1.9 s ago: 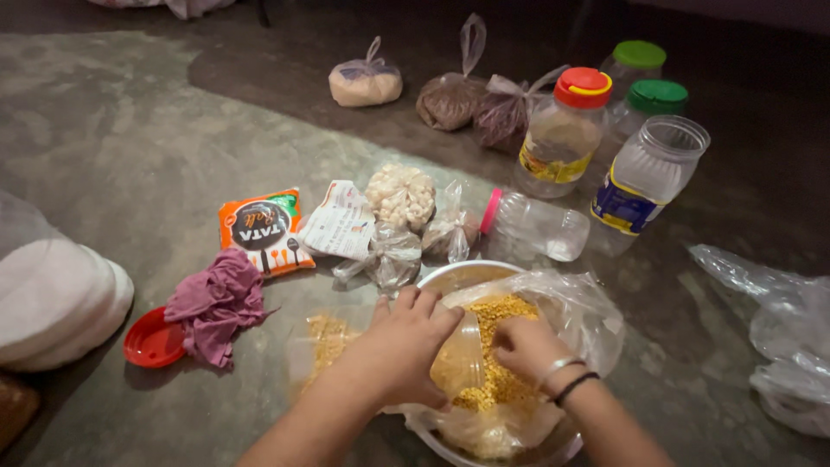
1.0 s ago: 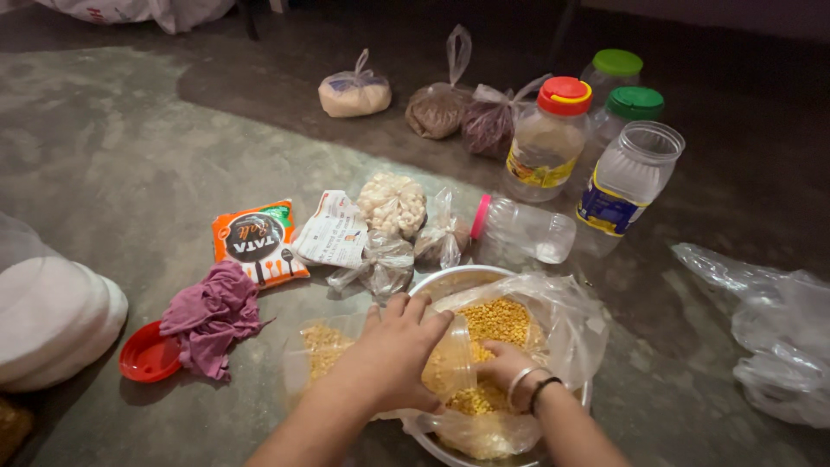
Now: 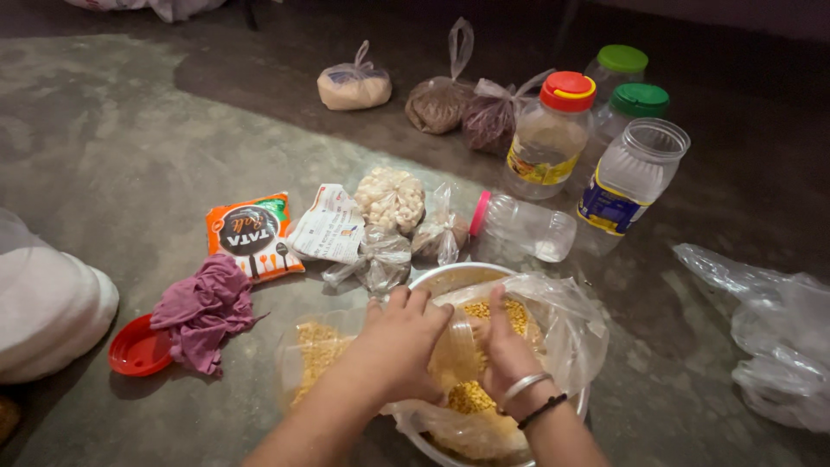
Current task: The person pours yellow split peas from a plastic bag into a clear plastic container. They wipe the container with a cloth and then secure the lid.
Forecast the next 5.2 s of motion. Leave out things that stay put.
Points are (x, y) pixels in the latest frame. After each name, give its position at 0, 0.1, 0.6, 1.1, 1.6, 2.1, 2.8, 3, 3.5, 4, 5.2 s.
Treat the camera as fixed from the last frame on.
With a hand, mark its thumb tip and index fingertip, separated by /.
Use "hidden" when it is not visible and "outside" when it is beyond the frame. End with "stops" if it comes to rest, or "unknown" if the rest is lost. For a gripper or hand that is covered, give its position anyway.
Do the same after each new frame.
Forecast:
left hand: (433, 405)/(446, 311) (430, 407)/(448, 312) (430, 403)/(447, 306) (428, 403)/(441, 304) (426, 402)/(443, 305) (429, 399)/(440, 302) (423, 395)/(436, 295) (426, 393)/(438, 294) (426, 389)/(443, 290) (424, 391)/(435, 291) (429, 392)/(434, 297)
right hand: (500, 292)/(443, 315) (494, 291)/(426, 332) (459, 372)/(462, 336) (514, 312)/(497, 315) (470, 298)/(442, 308) (457, 360)/(477, 315) (506, 296)/(487, 303) (499, 282)/(462, 304) (465, 319)/(475, 306) (453, 342)/(447, 335) (454, 360)/(468, 329)

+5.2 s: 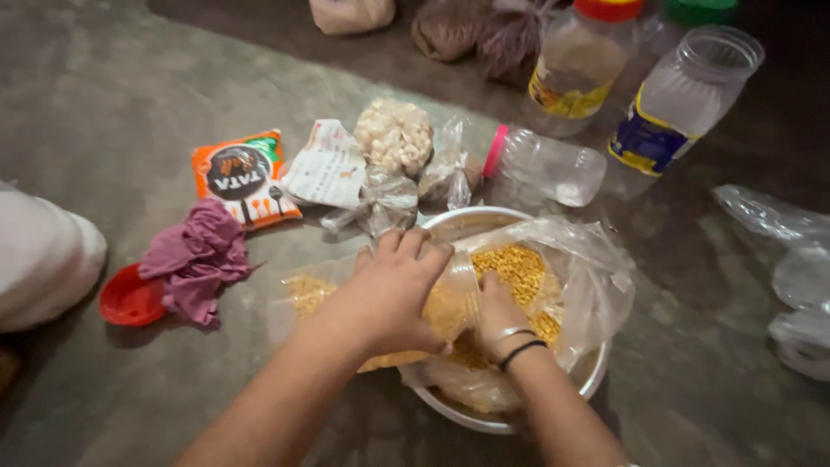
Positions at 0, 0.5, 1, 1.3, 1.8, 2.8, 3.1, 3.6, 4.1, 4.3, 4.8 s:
right hand: (463, 316)/(479, 284) (492, 279)/(478, 282) (519, 232)/(461, 260) (515, 228)/(465, 259) (450, 328)/(468, 286) (503, 236)/(443, 264) (519, 238)/(494, 252) (441, 336)/(439, 287) (505, 265)/(485, 272) (531, 252)/(509, 257) (514, 229)/(465, 265)

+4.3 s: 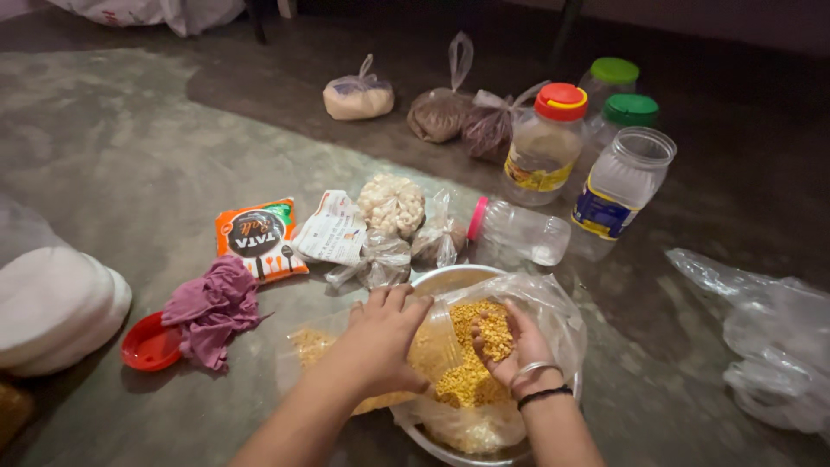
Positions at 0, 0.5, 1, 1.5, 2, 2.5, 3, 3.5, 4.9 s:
right hand: (509, 301)/(490, 307) (492, 280)/(451, 313) (461, 374)/(460, 315) (482, 330)/(477, 335) (487, 294)/(450, 313) (463, 388)/(480, 328) (480, 330)/(463, 335) (500, 287)/(452, 302) (505, 309)/(483, 310)

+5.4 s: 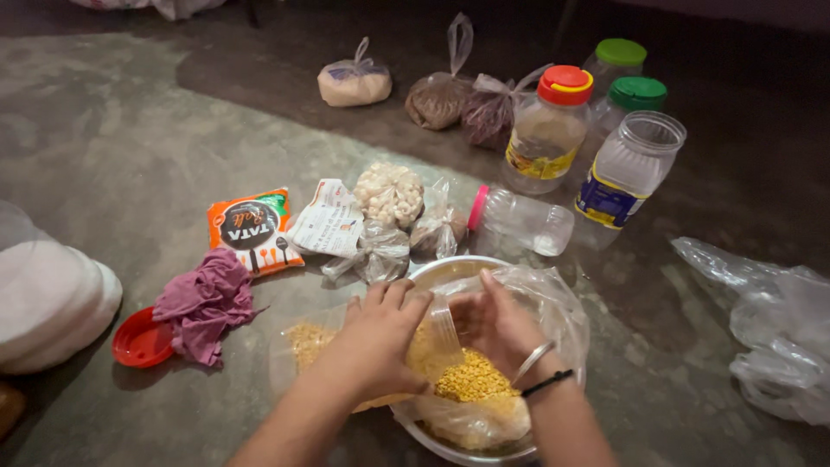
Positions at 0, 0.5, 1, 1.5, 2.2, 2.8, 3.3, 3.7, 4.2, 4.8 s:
right hand: (486, 273)/(447, 306) (430, 386)/(443, 343) (483, 322)/(471, 329) (474, 276)/(423, 306) (430, 377)/(423, 351) (505, 292)/(481, 302) (481, 296)/(475, 302) (434, 389)/(448, 378) (484, 318)/(467, 323) (486, 268)/(433, 309)

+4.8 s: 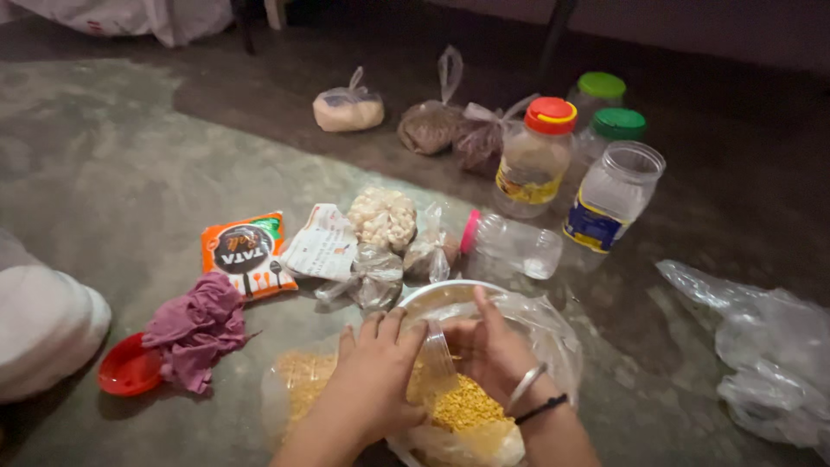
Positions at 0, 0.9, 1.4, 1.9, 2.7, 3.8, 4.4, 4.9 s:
clear plastic jar: (353, 387) (313, 351) (292, 340) stops
plastic bag of yellow split peas: (484, 383) (484, 383) (480, 379) (484, 371) (481, 367) (481, 374) (475, 388) (473, 401)
left hand: (418, 417)/(423, 319) (344, 379)/(262, 310) (436, 376)/(424, 326) (416, 343)/(406, 330) (470, 328)/(447, 282) (474, 319)/(453, 293) (426, 354)/(427, 345) (428, 359)/(438, 362)
right hand: (481, 291)/(431, 332) (507, 329)/(492, 352) (502, 355)/(503, 340) (525, 334)/(556, 293) (520, 358)/(529, 350) (515, 341)/(516, 326) (517, 328)/(508, 348) (502, 365)/(504, 353)

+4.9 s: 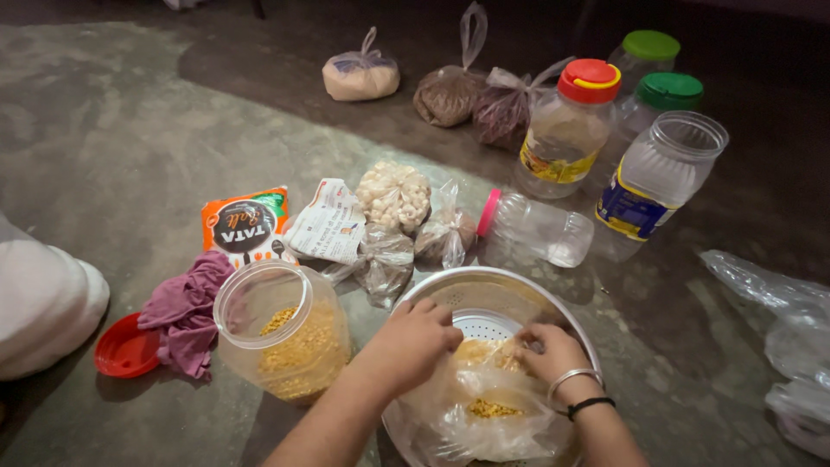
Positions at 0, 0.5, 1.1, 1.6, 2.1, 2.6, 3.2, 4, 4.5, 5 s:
clear plastic jar: (284, 333) (284, 333) (284, 333) (284, 333) (284, 333) (284, 333) (284, 333) (284, 333) (284, 333) (324, 330)
plastic bag of yellow split peas: (485, 402) (494, 398) (490, 394) (481, 382) (492, 364) (497, 360) (494, 372) (496, 376) (500, 372) (505, 373)
left hand: (437, 350)/(447, 353) (447, 349)/(452, 349) (432, 333)/(444, 326) (459, 302)/(456, 286) (455, 262)/(449, 237) (443, 334)/(456, 299) (444, 399)/(459, 348) (443, 385)/(456, 328) (303, 385)/(226, 264) (328, 381)/(312, 260)
right hand: (517, 354)/(520, 341) (519, 328)/(515, 328) (525, 313)/(522, 311) (520, 309)/(516, 309) (559, 282)/(554, 281) (536, 410)/(522, 317) (517, 435)/(508, 367) (511, 386)/(514, 354) (471, 426)/(478, 339) (467, 397)/(470, 352)

